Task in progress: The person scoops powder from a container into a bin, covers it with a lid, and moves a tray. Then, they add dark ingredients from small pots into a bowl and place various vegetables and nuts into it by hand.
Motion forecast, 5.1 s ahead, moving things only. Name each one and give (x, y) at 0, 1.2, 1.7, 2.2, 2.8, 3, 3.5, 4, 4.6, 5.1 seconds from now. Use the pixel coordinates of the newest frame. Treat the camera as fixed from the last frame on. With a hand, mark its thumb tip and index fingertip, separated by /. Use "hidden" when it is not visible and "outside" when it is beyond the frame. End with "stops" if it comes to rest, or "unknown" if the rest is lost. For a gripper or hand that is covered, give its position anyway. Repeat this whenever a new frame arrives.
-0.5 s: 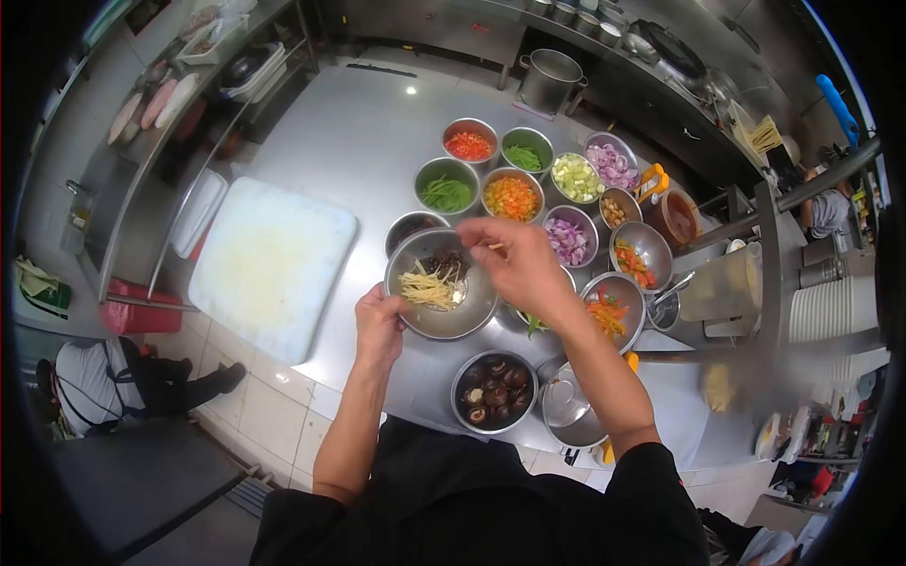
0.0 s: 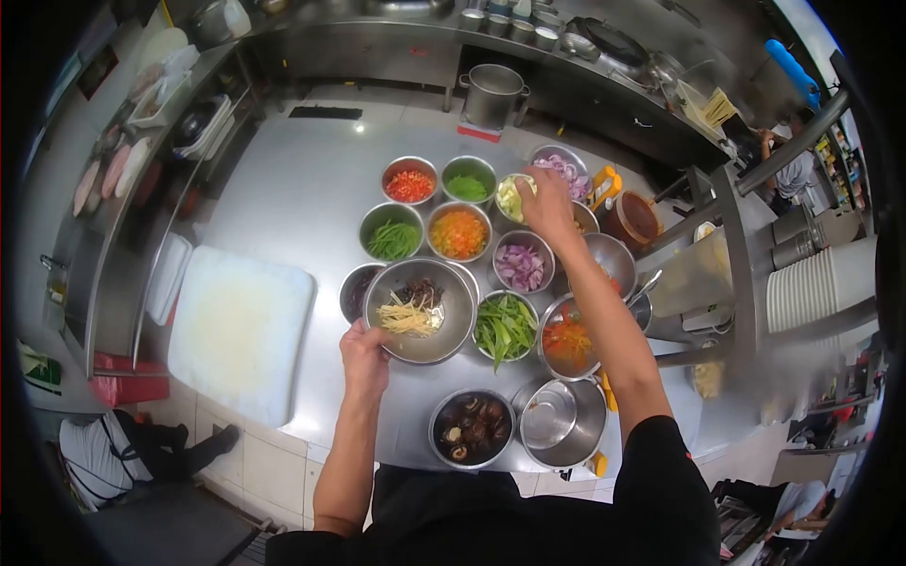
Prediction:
steel mixing bowl with ginger strips: (419, 310) (447, 280) (454, 263) (461, 267) (460, 269) (456, 270) (462, 265) (487, 262) stops
handful of chopped pale green leek: hidden hidden (516, 186) (466, 286) (463, 283) (460, 284) (463, 278) (488, 276) stops
left hand: (387, 330)/(385, 313) (416, 296)/(413, 286) (422, 282)/(421, 267) (433, 282)/(432, 269) (429, 284)/(430, 270) (426, 284)/(425, 273) (435, 277)/(435, 263) (458, 273)/(456, 262) stops
right hand: (511, 185)/(519, 173) (516, 174)/(522, 178) (493, 174)/(498, 184) (456, 236)/(468, 251) (507, 180)/(498, 167) (515, 183)/(507, 174) (524, 175)/(520, 167) (562, 223)/(565, 212) (558, 224)/(561, 219) (557, 236)/(561, 236)

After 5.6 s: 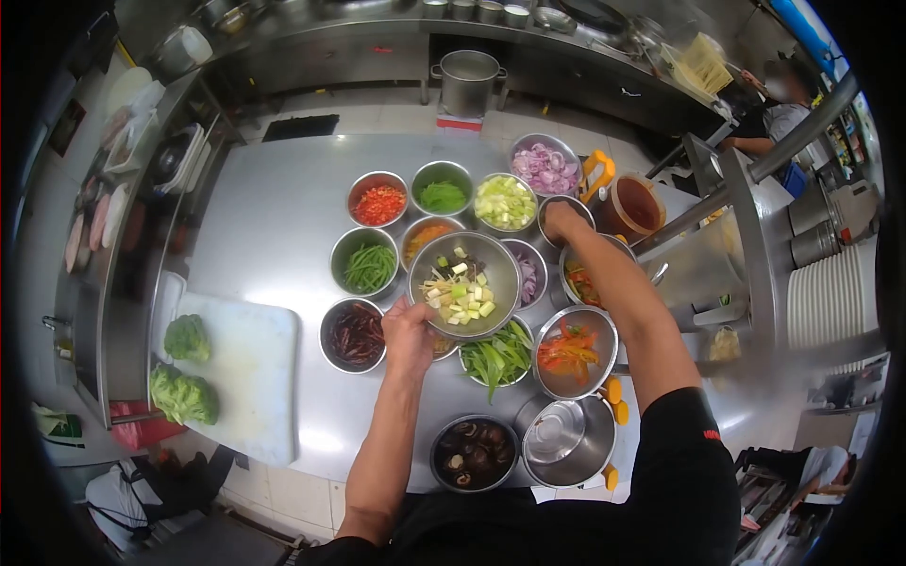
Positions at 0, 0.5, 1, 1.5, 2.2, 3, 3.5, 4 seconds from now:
steel mixing bowl with ginger strips: (463, 284) (462, 283) (479, 290) (462, 307) (411, 328) (468, 356) (640, 456) (655, 454)
handful of chopped pale green leek: (466, 300) (465, 298) (479, 309) (461, 328) (415, 347) (464, 372) (630, 471) (650, 465)
handful of golden-brown nuts: hidden (565, 212) (502, 284) (486, 301) (435, 319) (584, 415) (655, 455) (666, 450)
left hand: (431, 305)/(428, 292) (430, 304)/(427, 285) (447, 307)/(444, 292) (426, 325)/(425, 311) (380, 351)/(375, 337) (434, 369)/(437, 346) (607, 472)/(614, 454) (638, 471)/(638, 462)
right hand: (550, 227)/(555, 224) (559, 219)/(561, 211) (524, 275)/(503, 259) (574, 240)/(569, 223) (554, 225)/(556, 219) (506, 365)/(508, 351) (679, 462)/(692, 456) (672, 456)/(686, 446)

